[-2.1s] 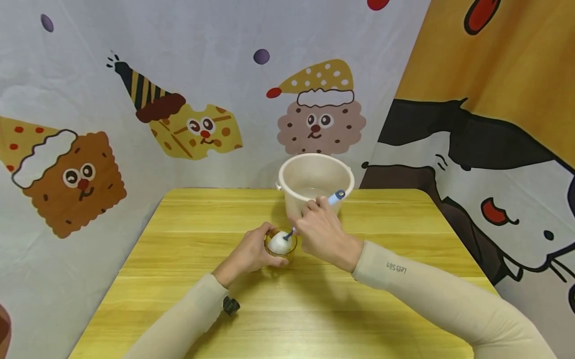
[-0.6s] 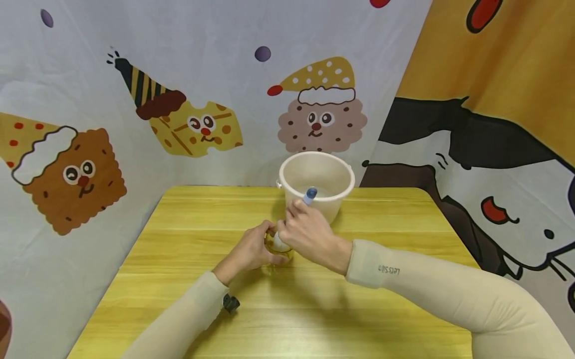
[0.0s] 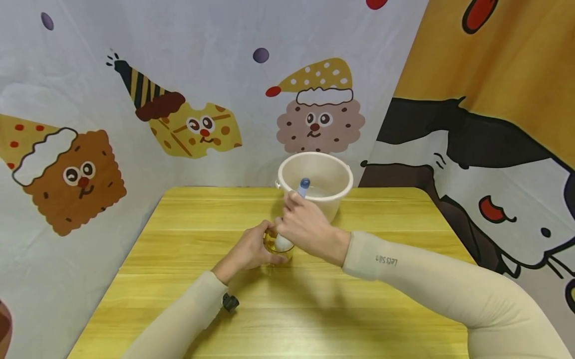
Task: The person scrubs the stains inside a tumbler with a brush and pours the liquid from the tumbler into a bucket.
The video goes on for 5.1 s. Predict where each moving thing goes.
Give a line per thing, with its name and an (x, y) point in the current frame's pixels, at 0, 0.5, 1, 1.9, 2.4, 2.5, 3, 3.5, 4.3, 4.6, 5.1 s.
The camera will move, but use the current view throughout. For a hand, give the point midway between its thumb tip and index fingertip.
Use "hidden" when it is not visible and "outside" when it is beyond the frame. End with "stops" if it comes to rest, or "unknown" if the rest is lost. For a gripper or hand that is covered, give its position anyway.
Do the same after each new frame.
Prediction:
white sponge brush with blue handle: (293, 215) (296, 213) (299, 213) (303, 217) stops
right hand: (292, 224) (293, 221) (296, 223) (295, 229) (297, 229) (297, 229) (299, 224) (298, 223) (299, 227) stops

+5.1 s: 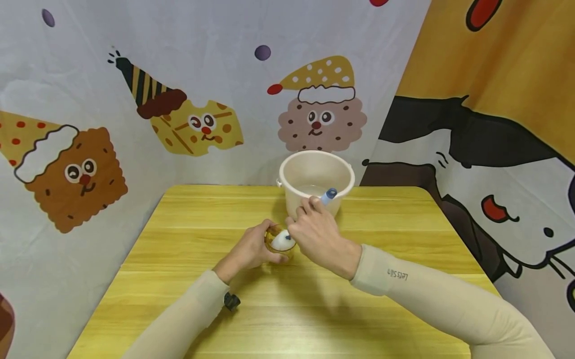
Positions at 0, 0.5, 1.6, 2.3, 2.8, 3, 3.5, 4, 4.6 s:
white sponge brush with blue handle: (305, 219) (307, 221) (313, 223) (315, 225) (315, 224) (316, 224) (318, 225) (319, 226) (319, 230)

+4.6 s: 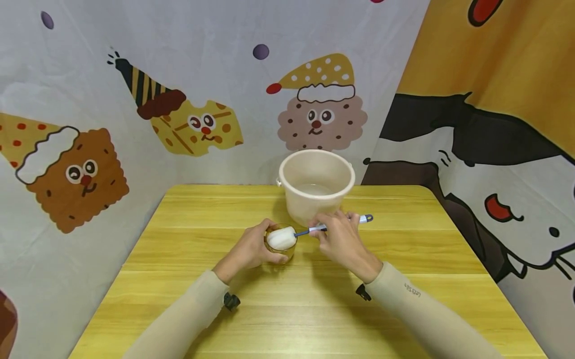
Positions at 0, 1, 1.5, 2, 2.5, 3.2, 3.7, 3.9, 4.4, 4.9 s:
white sponge brush with blue handle: (319, 229) (318, 233) (317, 234) (316, 235) (316, 235) (319, 231) (325, 232) (328, 232) (338, 234) (349, 241)
right hand: (311, 233) (313, 235) (313, 235) (313, 236) (313, 236) (318, 232) (324, 232) (327, 233) (338, 234) (350, 241)

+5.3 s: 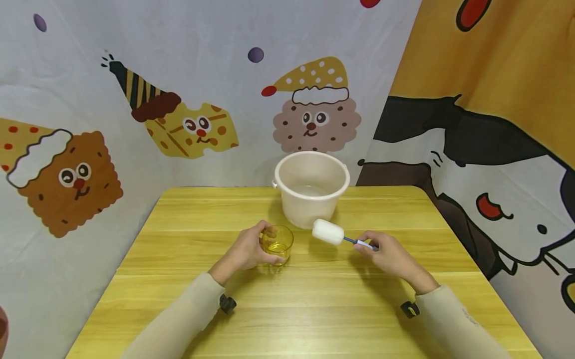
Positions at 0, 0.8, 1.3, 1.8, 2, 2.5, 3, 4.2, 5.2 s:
white sponge brush with blue handle: (358, 243) (374, 236) (377, 229) (378, 227) (378, 228) (378, 228) (378, 229) (378, 231) (366, 226)
right hand: (357, 248) (376, 242) (381, 234) (385, 235) (385, 235) (385, 235) (385, 236) (386, 238) (374, 220)

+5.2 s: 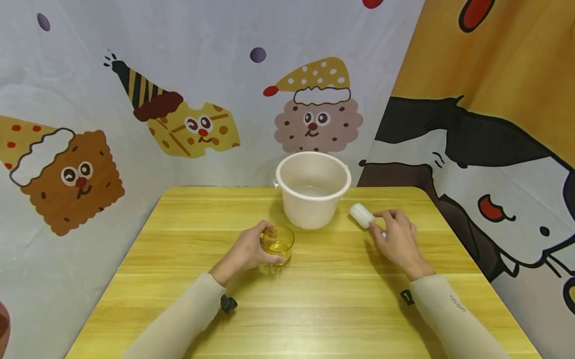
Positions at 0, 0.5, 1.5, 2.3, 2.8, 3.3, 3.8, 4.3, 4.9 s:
right hand: (375, 220) (366, 209) (343, 177) (331, 171) (329, 169) stops

